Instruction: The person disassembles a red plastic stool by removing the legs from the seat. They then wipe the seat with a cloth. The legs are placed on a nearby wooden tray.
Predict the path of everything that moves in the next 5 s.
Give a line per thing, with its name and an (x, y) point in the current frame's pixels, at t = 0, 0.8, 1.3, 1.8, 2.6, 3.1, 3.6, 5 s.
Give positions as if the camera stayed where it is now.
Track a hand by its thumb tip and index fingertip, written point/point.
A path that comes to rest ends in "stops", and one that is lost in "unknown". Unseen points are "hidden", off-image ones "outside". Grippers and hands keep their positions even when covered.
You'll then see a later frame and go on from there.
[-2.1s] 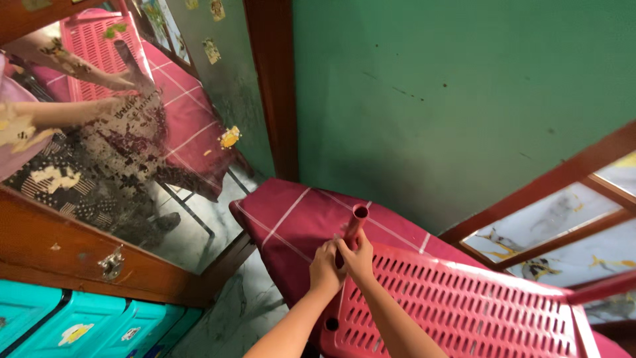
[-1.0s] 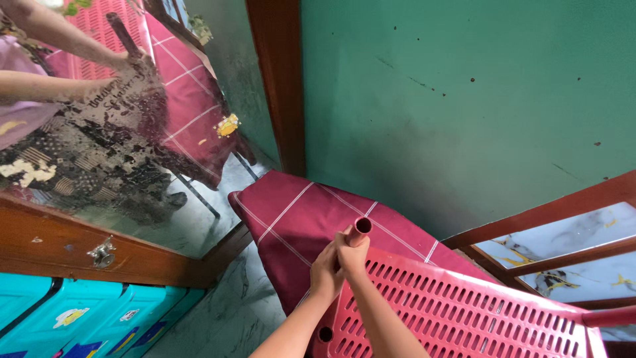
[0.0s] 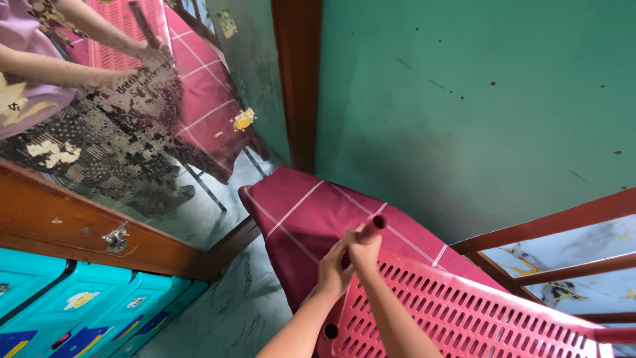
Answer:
red slotted plastic seat panel: (462, 326) (463, 336) (464, 342) (464, 342) (464, 342) (464, 342) (464, 342) (439, 340)
red plastic tube leg: (364, 239) (399, 238) (412, 296) outside outside outside outside hidden
left hand: (356, 257)/(350, 236) (355, 263)/(354, 240) (393, 338)/(399, 303) outside outside outside outside outside
right hand: (349, 232)/(353, 238) (379, 236)/(383, 238) (408, 313)/(408, 298) outside outside outside outside outside

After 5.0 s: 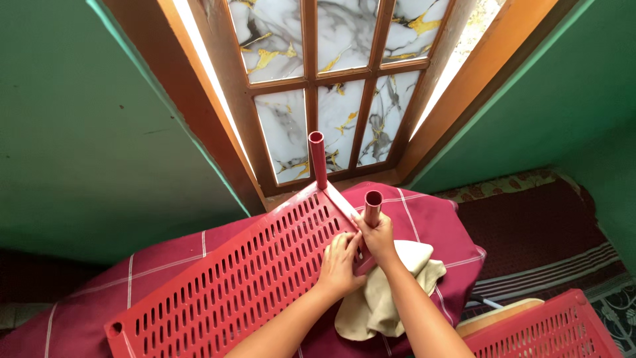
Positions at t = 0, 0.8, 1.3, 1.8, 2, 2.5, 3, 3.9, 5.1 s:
red slotted plastic seat panel: (243, 288) (212, 317) (216, 316) (211, 317) (209, 322) (239, 284) stops
red plastic tube leg: (371, 219) (354, 312) (358, 307) (362, 289) (372, 288) (415, 303) outside outside hidden
left hand: (363, 279)/(358, 233) (347, 352)/(342, 296) (345, 351)/(343, 297) (344, 352)/(344, 298) (347, 357)/(345, 299) (392, 355)/(391, 317) outside outside (323, 280)/(304, 241)
right hand: (354, 217)/(360, 225) (333, 302)/(340, 309) (337, 297)/(343, 302) (344, 283)/(351, 292) (354, 283)/(360, 285) (408, 307)/(408, 288) outside outside (335, 238)/(330, 219)

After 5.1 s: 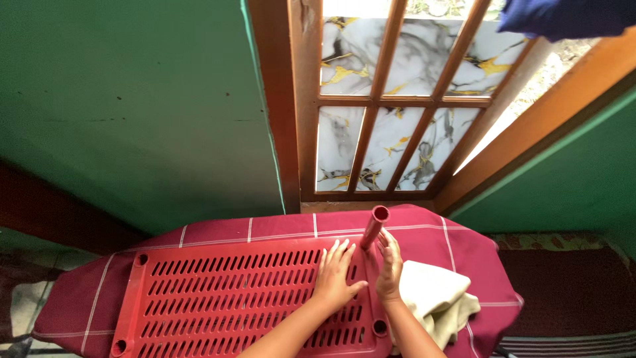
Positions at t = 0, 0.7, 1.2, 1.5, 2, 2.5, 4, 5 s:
red slotted plastic seat panel: (253, 303) (249, 302) (247, 303) (248, 301) (248, 306) (245, 302) (260, 281) (260, 281)
red plastic tube leg: (373, 229) (375, 231) (375, 230) (379, 230) (371, 232) (394, 217) outside outside
left hand: (365, 286)/(351, 245) (372, 295)/(355, 241) (366, 296)/(353, 241) (367, 294)/(355, 240) (374, 298)/(353, 240) (376, 295)/(353, 237) outside outside
right hand: (387, 248)/(381, 229) (360, 223)/(364, 238) (361, 222)/(361, 237) (362, 224)/(362, 235) (358, 225)/(361, 234) (370, 217)/(373, 225) outside outside

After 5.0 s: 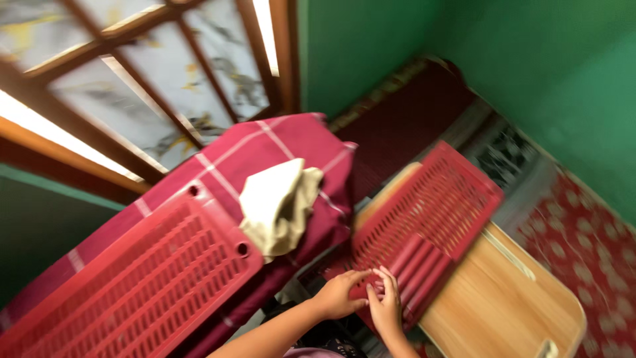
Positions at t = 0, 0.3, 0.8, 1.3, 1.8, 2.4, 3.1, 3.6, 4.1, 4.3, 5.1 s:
red slotted plastic seat panel: (124, 293) (124, 293) (124, 293) (124, 293) (124, 293) (124, 293) (157, 301) (208, 252) (225, 247) (221, 248) (211, 245)
cream wiping cloth: (278, 207) (278, 207) (277, 209) (248, 196) (236, 202) (218, 244) (172, 264) (221, 217) (207, 235) (108, 275) (152, 278)
left hand: (365, 305)/(370, 272) (298, 279)/(294, 252) (256, 291)/(246, 264) (256, 296)/(250, 262) (223, 319)/(203, 291) (93, 338)/(65, 328) outside (90, 349)/(44, 336) (120, 327)/(86, 308) (116, 327)/(79, 310) (111, 319)/(80, 307)
right hand: (368, 285)/(374, 270) (308, 250)/(309, 236) (274, 210)/(276, 197) (261, 179)/(260, 172) (253, 178)/(249, 158) (163, 276)/(158, 261) (69, 299)/(77, 287) (154, 232)/(158, 224) (214, 209)/(197, 195) (111, 252)/(86, 210) (109, 279)/(93, 280)

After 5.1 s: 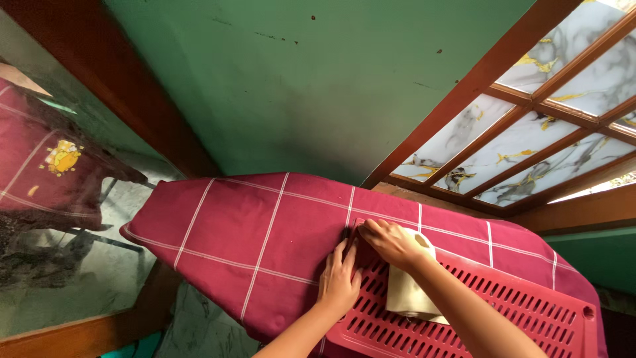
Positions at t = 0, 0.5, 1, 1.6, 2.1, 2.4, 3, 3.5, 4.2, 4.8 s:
red slotted plastic seat panel: (465, 308) (467, 310) (469, 313) (475, 314) (475, 326) stops
cream wiping cloth: (410, 281) (411, 284) (422, 285) (416, 285) (426, 284) (423, 288) (429, 288) (435, 294) (433, 292) (430, 287)
left hand: (360, 272)/(353, 241) (359, 271)/(352, 240) (359, 275)/(356, 244) (361, 275)/(356, 243) (356, 275)/(352, 242) (357, 275)/(353, 240) (357, 272)/(344, 241) (356, 273)/(347, 241) (349, 334)/(337, 275) (345, 323)/(337, 275)
right hand: (373, 240)/(362, 227) (364, 234)/(365, 231) (363, 237)/(364, 229) (369, 234)/(366, 229) (367, 246)/(359, 226) (370, 232)/(367, 227) (363, 233)/(360, 221) (363, 255)/(356, 247) (359, 250)/(351, 235) (365, 259)/(349, 249)

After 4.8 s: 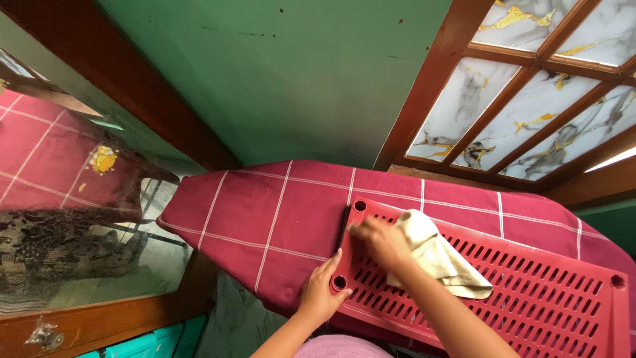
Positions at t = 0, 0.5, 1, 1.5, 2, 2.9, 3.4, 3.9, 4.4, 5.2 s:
cream wiping cloth: (434, 256) (430, 260) (433, 249) (428, 258) (432, 254) (431, 258) (427, 256) (421, 259) (416, 283) (417, 296)
left hand: (349, 293)/(339, 248) (349, 291)/(336, 248) (349, 289)/(334, 245) (345, 286)/(315, 241) (347, 287)/(317, 242) (346, 286)/(320, 240) (348, 302)/(333, 246) (344, 304)/(335, 251) (339, 311)/(333, 249) (329, 289)/(335, 250)
right hand: (367, 233)/(351, 224) (355, 263)/(344, 252) (366, 218)/(355, 207) (349, 270)/(338, 259) (355, 240)/(344, 232) (359, 262)/(345, 248) (347, 281)/(339, 269) (341, 292)/(343, 282) (338, 273)/(339, 269) (338, 310)/(334, 305)

